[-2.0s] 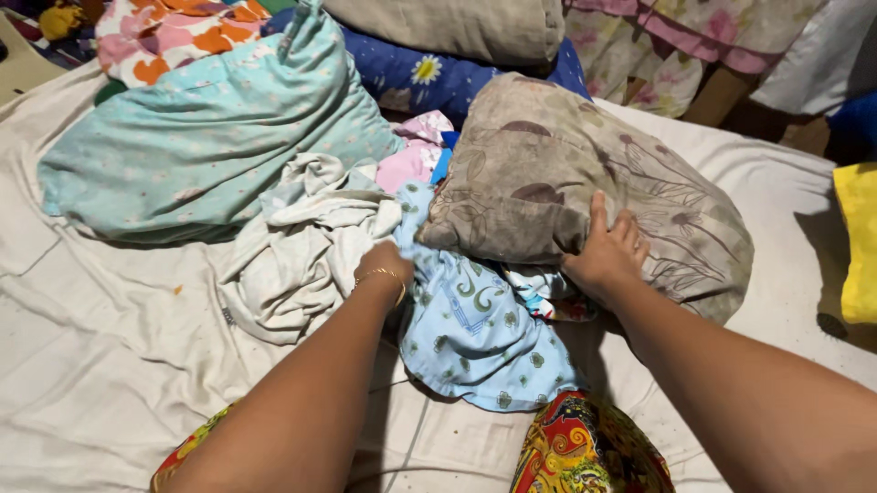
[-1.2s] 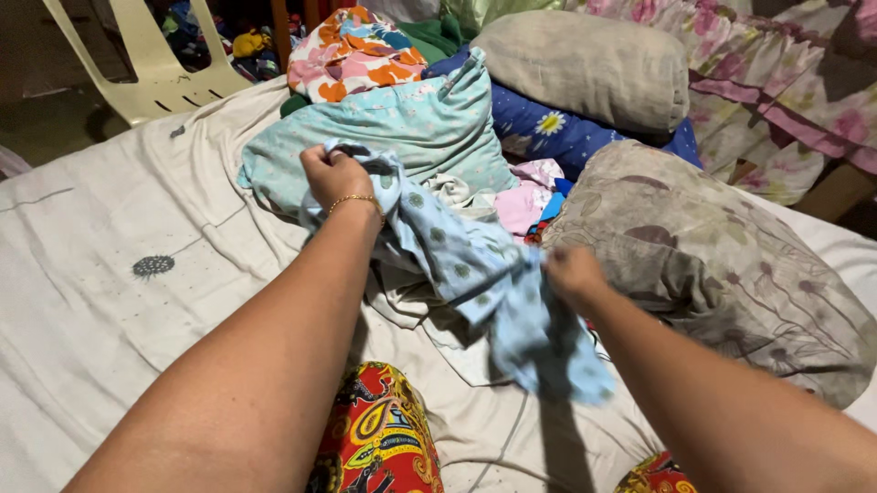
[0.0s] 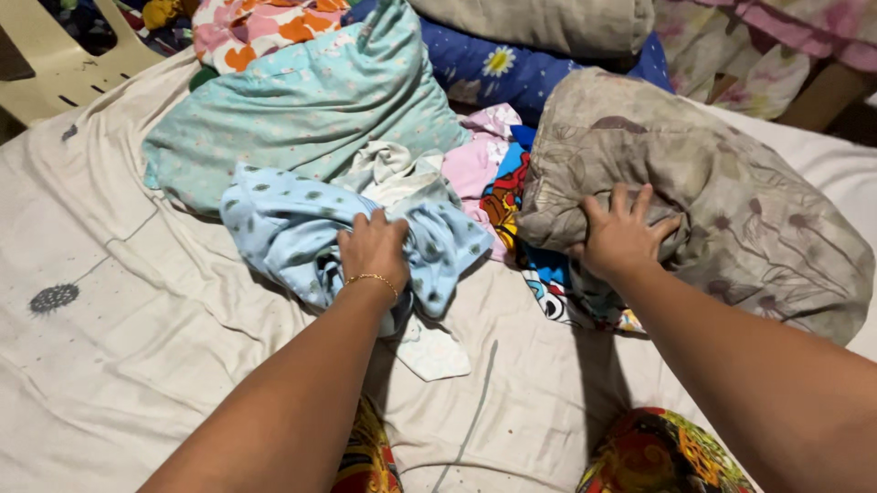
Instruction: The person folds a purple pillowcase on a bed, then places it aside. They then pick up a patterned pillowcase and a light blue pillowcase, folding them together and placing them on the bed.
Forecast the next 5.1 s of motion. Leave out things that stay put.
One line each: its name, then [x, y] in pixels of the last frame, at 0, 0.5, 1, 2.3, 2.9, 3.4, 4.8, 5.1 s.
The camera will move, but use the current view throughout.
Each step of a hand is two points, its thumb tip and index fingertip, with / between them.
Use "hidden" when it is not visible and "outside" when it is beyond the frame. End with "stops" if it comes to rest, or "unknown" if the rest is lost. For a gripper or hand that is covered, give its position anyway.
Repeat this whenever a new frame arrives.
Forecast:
light blue leaf-patterned pillowcase: [343, 240] [348, 204] [349, 228] [349, 228] [349, 228] [335, 227] [238, 250] [238, 250]
gray-brown floral pillow: [678, 205] [737, 179] [736, 203] [724, 228] [724, 228] [724, 228] [738, 212] [734, 231]
light blue flamingo and flower pillowcase: [603, 308] [603, 308] [601, 290] [564, 200] [506, 199] [584, 146] [413, 185] [430, 194]
left hand: [397, 258]/[402, 235] [437, 204]/[437, 180] [580, 267]/[569, 255] [529, 252]/[503, 213] [503, 224]/[489, 205] [334, 233]/[331, 228] [336, 175]/[335, 173] [378, 168]/[372, 174]
right hand: [571, 253]/[585, 200] [679, 218]/[690, 178] [619, 257]/[646, 197] [574, 165]/[567, 166] [525, 247]/[524, 193] [617, 166]/[611, 150] [653, 265]/[668, 227] [586, 244]/[613, 211]

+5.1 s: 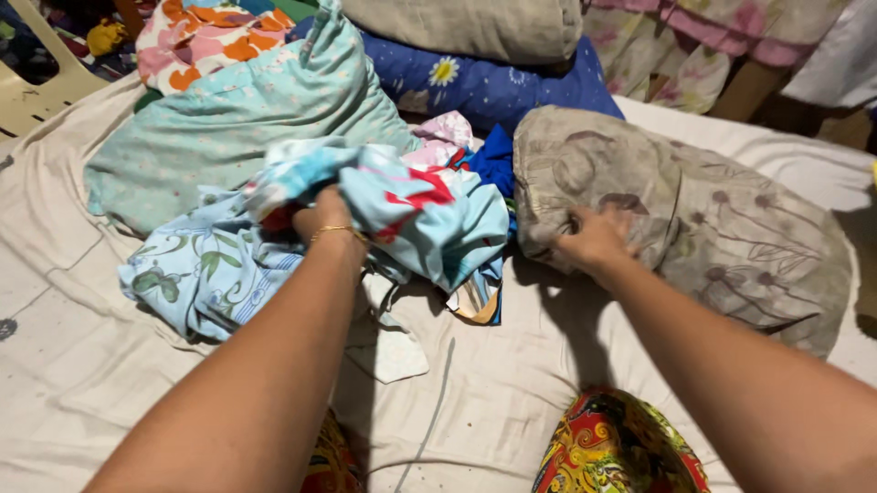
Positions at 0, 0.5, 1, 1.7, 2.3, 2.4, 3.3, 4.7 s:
light blue flamingo and flower pillowcase: [391, 205] [382, 191] [416, 181] [414, 230] [440, 229] [439, 228] [392, 269] [412, 277]
left hand: [339, 184]/[334, 191] [333, 141]/[332, 147] [240, 109]/[259, 117] [393, 172]/[389, 159] [341, 160]/[340, 166] [343, 164]/[343, 178] [349, 210]/[312, 189] [290, 46]/[284, 32]
right hand: [544, 243]/[567, 210] [484, 202]/[465, 191] [552, 119]/[543, 127] [440, 217]/[458, 186] [515, 163]/[502, 158] [515, 159]/[499, 155] [378, 239]/[374, 186] [424, 211]/[445, 183]

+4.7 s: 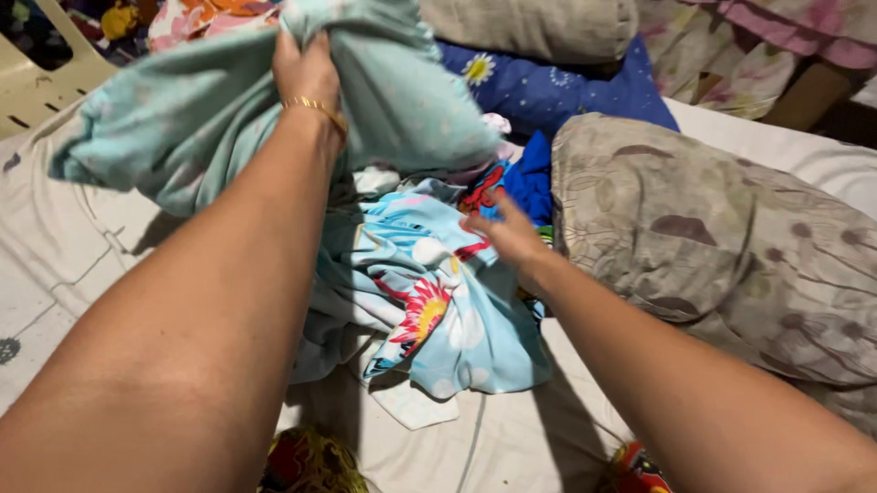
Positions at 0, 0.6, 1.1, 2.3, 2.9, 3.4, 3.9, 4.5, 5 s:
light blue flamingo and flower pillowcase: [438, 288] [438, 288] [438, 288] [438, 288] [438, 288] [429, 307] [418, 281] [243, 186] [360, 204]
mint green patterned pillow: [267, 110] [542, 175] [529, 169] [615, 164] [689, 183] [632, 208] [639, 220] stops
left hand: [324, 31]/[318, 14] [544, 108]/[513, 74] [423, 226]/[388, 165] [546, 182]/[487, 170] [609, 176]/[587, 143] [442, 267]/[392, 204] [366, 201]/[357, 177] [104, 56]/[37, 23] [209, 110]/[208, 107]
right hand: [463, 221]/[485, 188] [662, 177]/[757, 158] [580, 232]/[597, 165] [668, 201]/[732, 143] [720, 181]/[776, 126] [664, 202]/[679, 168] [480, 223]/[498, 179] [402, 137]/[385, 133] [519, 118]/[511, 129]

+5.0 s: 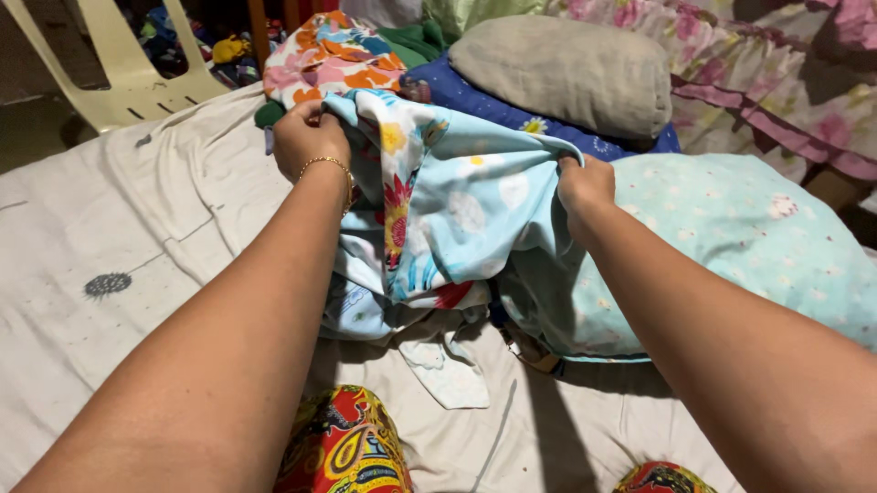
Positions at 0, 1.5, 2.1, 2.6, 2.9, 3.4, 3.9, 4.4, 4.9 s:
light blue flamingo and flower pillowcase: [445, 192] [342, 67] [366, 133] [399, 183] [387, 163] [369, 150] [420, 161] [441, 188] [489, 171]
left hand: [332, 112]/[331, 110] [234, 59]/[199, 33] [215, 125]/[203, 107] [409, 181]/[388, 197] [381, 151]/[389, 156] [349, 103]/[350, 110] [405, 175]/[389, 143] [367, 199]/[363, 188] [486, 200]/[459, 117]
right hand: [564, 157]/[556, 166] [469, 97]/[454, 97] [524, 104]/[505, 108] [489, 124]/[476, 135] [474, 128]/[470, 139] [471, 159]/[469, 162] [495, 149]/[493, 147] [540, 154]/[541, 142] [537, 159]/[527, 146]

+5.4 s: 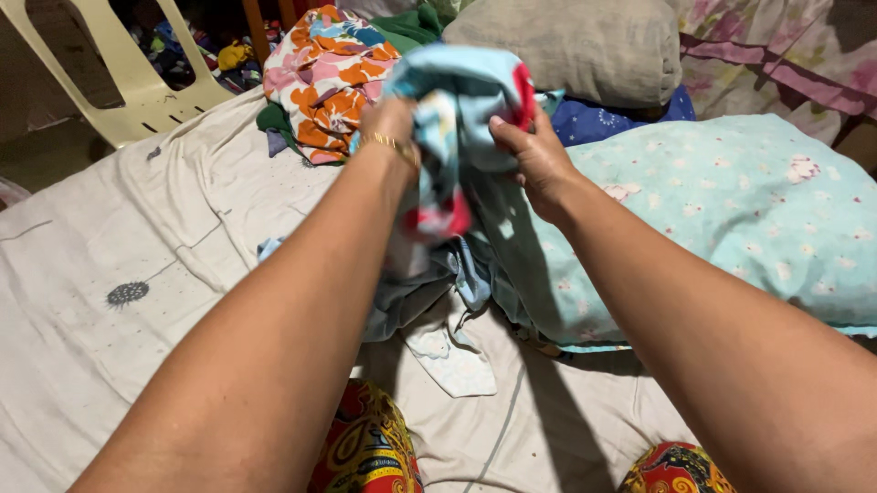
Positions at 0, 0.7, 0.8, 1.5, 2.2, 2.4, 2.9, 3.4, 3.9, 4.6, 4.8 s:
light blue flamingo and flower pillowcase: [459, 130] [294, 198] [297, 199] [301, 146] [339, 149] [324, 144] [301, 164] [345, 168] [326, 156] [384, 202] [363, 131]
left hand: [408, 100]/[407, 94] [394, 166]/[366, 142] [401, 190]/[361, 157] [252, 87]/[256, 68] [312, 151]/[293, 129] [226, 134]/[205, 115] [226, 102]/[215, 105] [229, 171]/[211, 165] [319, 44]/[317, 51] [276, 186]/[257, 183] [221, 101]/[208, 97]
right hand: [488, 120]/[505, 104] [435, 149]/[434, 156] [435, 144]/[435, 153] [328, 176]/[333, 117] [426, 81]/[421, 89] [408, 116]/[405, 117] [376, 177]/[377, 157] [422, 121]/[415, 122] [395, 175]/[391, 176] [464, 164]/[465, 173] [484, 123]/[479, 113]

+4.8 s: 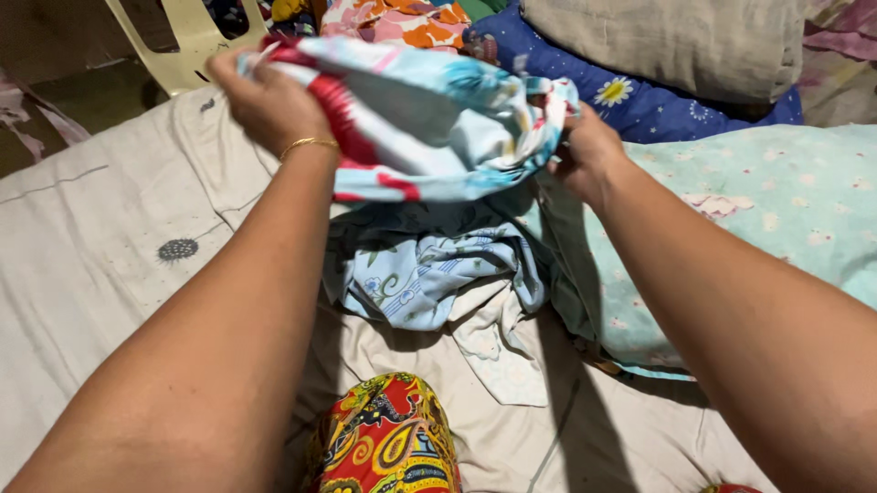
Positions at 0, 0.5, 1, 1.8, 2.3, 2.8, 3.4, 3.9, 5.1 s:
light blue flamingo and flower pillowcase: [418, 120] [451, 186] [472, 180] [457, 183] [431, 169] [437, 180] [460, 173] [466, 188] [420, 158]
mint green patterned pillow: [719, 240] [754, 257] [821, 266] [732, 244] [732, 244] [732, 244] [732, 244] [748, 254] [751, 257]
left hand: [270, 77]/[257, 72] [404, 173]/[387, 174] [380, 153]/[364, 153] [380, 120]/[375, 111] [305, 129]/[289, 120] [370, 191]/[349, 173] [416, 171]/[395, 182] [388, 220]/[385, 202] [475, 180]/[502, 138]
right hand: [552, 121]/[547, 109] [582, 278]/[597, 210] [716, 186]/[700, 184] [527, 189]/[533, 168] [555, 145]/[571, 124] [548, 135]/[548, 135] [589, 147]/[602, 143] [610, 231]/[650, 165] [533, 142]/[527, 149]

